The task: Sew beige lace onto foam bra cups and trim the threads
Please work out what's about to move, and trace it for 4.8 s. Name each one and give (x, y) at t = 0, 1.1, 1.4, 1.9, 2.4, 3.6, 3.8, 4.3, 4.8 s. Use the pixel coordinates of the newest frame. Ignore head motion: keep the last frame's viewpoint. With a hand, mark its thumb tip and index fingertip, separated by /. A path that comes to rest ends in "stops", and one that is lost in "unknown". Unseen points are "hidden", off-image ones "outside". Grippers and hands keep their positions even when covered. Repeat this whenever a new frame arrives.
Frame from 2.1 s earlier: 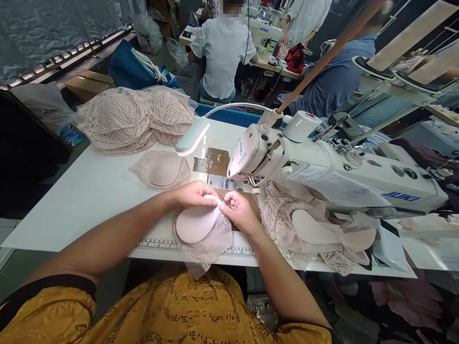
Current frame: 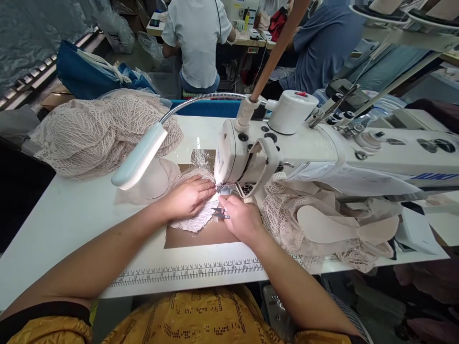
beige lace foam bra cup: (195, 208) (194, 243) (193, 252) (198, 251) (198, 252) (199, 256) stops
left hand: (206, 200)/(218, 192) (179, 221)/(184, 205) (193, 230)/(195, 227) (209, 221)/(213, 213) (208, 220)/(210, 218) (207, 224)/(206, 226) (206, 228)/(211, 217) (188, 223)/(195, 216) (191, 214)/(178, 226)
right hand: (226, 212)/(218, 197) (211, 218)/(205, 198) (213, 224)/(206, 206) (221, 214)/(215, 199) (212, 220)/(208, 213) (205, 216)/(206, 217) (213, 210)/(214, 208) (208, 220)/(208, 206) (208, 220)/(206, 209)

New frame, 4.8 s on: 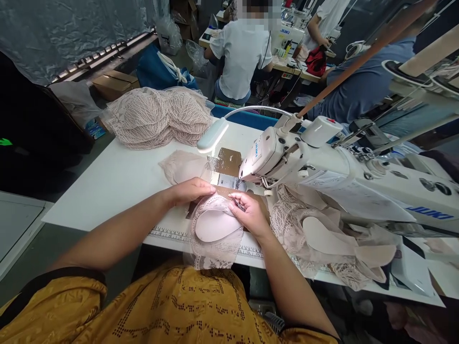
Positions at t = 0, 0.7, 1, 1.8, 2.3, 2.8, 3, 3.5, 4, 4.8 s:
beige lace foam bra cup: (216, 229) (217, 228) (214, 229) (215, 229) (215, 229) (216, 229) (216, 229) (215, 229) (214, 231) (249, 237)
beige lace foam bra cup: (184, 167) (184, 167) (184, 167) (184, 167) (184, 167) (184, 167) (184, 167) (184, 167) (191, 174) (192, 197)
small black thread snips: (239, 204) (241, 201) (225, 201) (226, 200) (226, 199) (233, 202) (236, 203) (236, 207) (230, 210) (243, 200)
left hand: (221, 192)/(207, 200) (217, 195)/(213, 201) (219, 196)/(215, 202) (220, 200)/(212, 205) (220, 199)/(215, 203) (219, 198)/(215, 204) (221, 197)/(215, 203) (221, 188)/(213, 199) (208, 165)/(207, 158) (213, 175)/(207, 179)
right hand: (228, 204)/(227, 196) (232, 201)/(232, 189) (225, 206)/(221, 192) (225, 203)/(222, 190) (227, 203)/(224, 190) (226, 204)/(226, 190) (226, 204)/(225, 196) (226, 204)/(225, 209) (229, 207)/(221, 202) (232, 203)/(230, 194)

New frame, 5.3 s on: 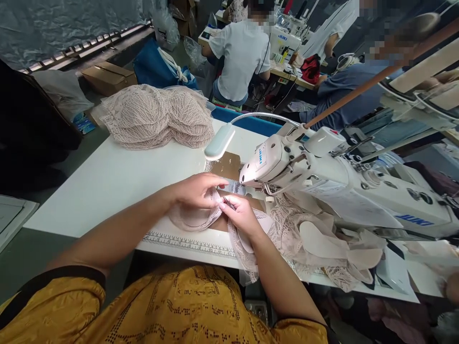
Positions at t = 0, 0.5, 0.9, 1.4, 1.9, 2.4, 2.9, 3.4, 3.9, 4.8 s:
beige lace foam bra cup: (196, 212) (198, 219) (200, 221) (200, 223) (203, 217) (206, 220) (206, 221) (206, 222) (205, 225) (188, 227)
small black thread snips: (229, 203) (234, 195) (228, 199) (226, 195) (230, 193) (234, 196) hidden hidden hidden (269, 223)
left hand: (216, 201)/(227, 188) (223, 202)/(219, 205) (225, 203)/(216, 207) (223, 204)/(220, 206) (213, 197)/(211, 196) (224, 200)/(216, 199) (226, 201)/(224, 205) (228, 204)/(219, 207) (225, 207)/(215, 207) (185, 206)/(185, 210)
right hand: (220, 203)/(220, 208) (233, 197)/(226, 192) (224, 203)/(222, 198) (222, 204)/(222, 191) (226, 196)/(222, 197) (224, 197)/(225, 201) (233, 200)/(226, 192) (226, 201)/(225, 201) (225, 199)/(224, 202) (264, 221)/(263, 228)

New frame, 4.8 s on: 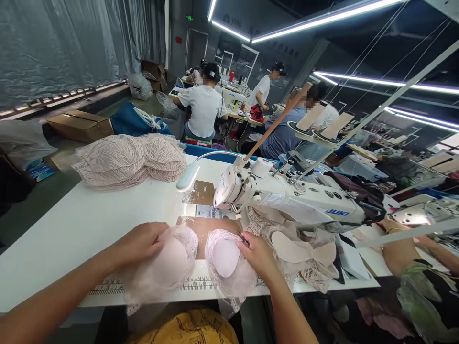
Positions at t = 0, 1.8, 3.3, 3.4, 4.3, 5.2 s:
small black thread snips: (245, 241) (298, 259) (289, 255) (294, 250) hidden (174, 243)
beige lace foam bra cup: (290, 248) (288, 249) (171, 284) (168, 284) (155, 275) (148, 270)
pile of beige lace pieces: (287, 243) (287, 243) (280, 246) (278, 243) (262, 233) (256, 253)
right hand: (240, 240)/(241, 247) (294, 257)/(289, 253) (288, 257)/(286, 239) (295, 255)/(291, 245) (268, 223)/(261, 207) (177, 245)/(179, 253)

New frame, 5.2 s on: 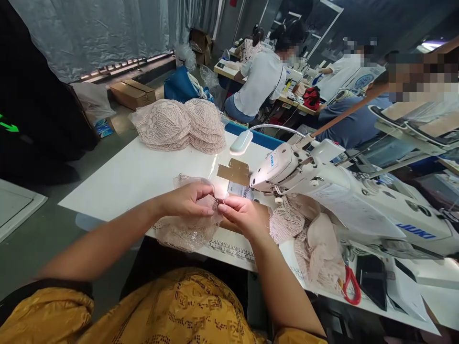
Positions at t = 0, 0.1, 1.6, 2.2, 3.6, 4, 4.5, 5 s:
small black thread snips: (219, 202) (218, 202) (286, 232) stops
beige lace foam bra cup: (188, 220) (188, 220) (158, 179) stops
beige lace foam bra cup: hidden hidden hidden (229, 237) (240, 222) (233, 225) (220, 235) (221, 235)
left hand: (214, 213)/(214, 207) (215, 214)/(217, 207) (194, 205)/(197, 182) (215, 238)/(220, 245) (220, 213)/(236, 220) (214, 266)/(205, 273) (221, 235)/(227, 213) (228, 225)/(227, 224)

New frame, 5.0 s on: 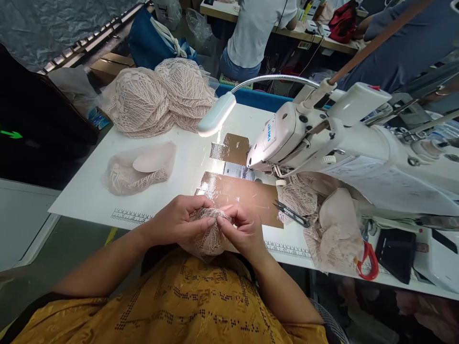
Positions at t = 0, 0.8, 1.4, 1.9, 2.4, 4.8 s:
beige lace foam bra cup: (208, 232) (223, 231) (205, 176) (221, 198) (221, 184) (197, 172)
beige lace foam bra cup: (338, 218) (338, 218) (338, 218) (338, 218) (338, 218) (269, 230)
left hand: (214, 221)/(215, 218) (234, 224)/(228, 221) (225, 176)/(221, 182) (242, 192)/(239, 194) (241, 183)/(244, 181) (208, 197)/(206, 185)
right hand: (218, 218)/(221, 224) (233, 216)/(237, 223) (263, 196)/(256, 194) (247, 196)/(239, 193) (251, 190)/(242, 184) (347, 270)/(332, 231)

